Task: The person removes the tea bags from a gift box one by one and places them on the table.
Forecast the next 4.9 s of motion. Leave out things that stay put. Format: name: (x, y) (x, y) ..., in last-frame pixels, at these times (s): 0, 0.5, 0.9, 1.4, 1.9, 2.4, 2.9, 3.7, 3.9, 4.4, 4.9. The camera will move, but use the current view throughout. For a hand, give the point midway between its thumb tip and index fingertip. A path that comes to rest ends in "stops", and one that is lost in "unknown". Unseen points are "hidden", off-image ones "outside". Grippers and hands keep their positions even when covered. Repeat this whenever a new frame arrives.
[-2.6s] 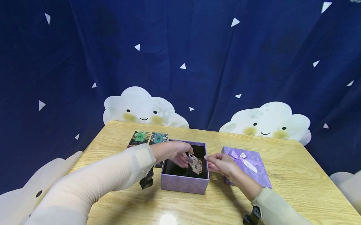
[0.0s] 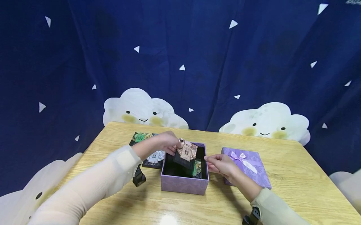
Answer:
pink and black tea packet: (186, 154) (184, 147) (178, 145) (166, 141) (155, 143) (151, 152) (149, 165) (148, 180) (148, 180) (148, 180) (148, 184)
left hand: (183, 147) (180, 142) (172, 142) (160, 139) (150, 142) (147, 151) (146, 162) (142, 178) (142, 179) (142, 178) (141, 163)

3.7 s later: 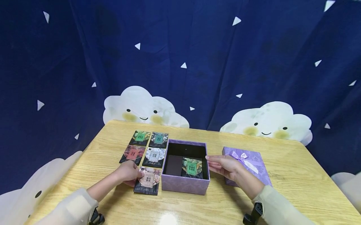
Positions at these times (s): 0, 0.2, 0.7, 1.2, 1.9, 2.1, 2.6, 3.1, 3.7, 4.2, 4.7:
green and black tea packet: (192, 168) (192, 168) (192, 168) (192, 168) (192, 168) (192, 168) (192, 168) (192, 168) (192, 168) (193, 167) (199, 167)
left hand: (142, 177) (142, 178) (142, 177) (142, 162) (165, 144) (170, 140) (189, 142) (193, 155) (191, 161) (190, 157) (200, 161)

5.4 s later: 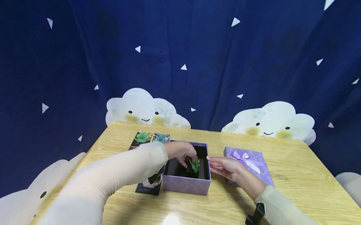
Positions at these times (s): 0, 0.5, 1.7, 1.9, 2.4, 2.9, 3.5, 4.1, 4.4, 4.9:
green and black tea packet: (194, 167) (189, 156) (175, 150) (171, 149) (152, 148) (137, 159) (125, 176) stops
left hand: (196, 161) (189, 154) (172, 142) (167, 141) (147, 142) (135, 153) (124, 169) (123, 173) stops

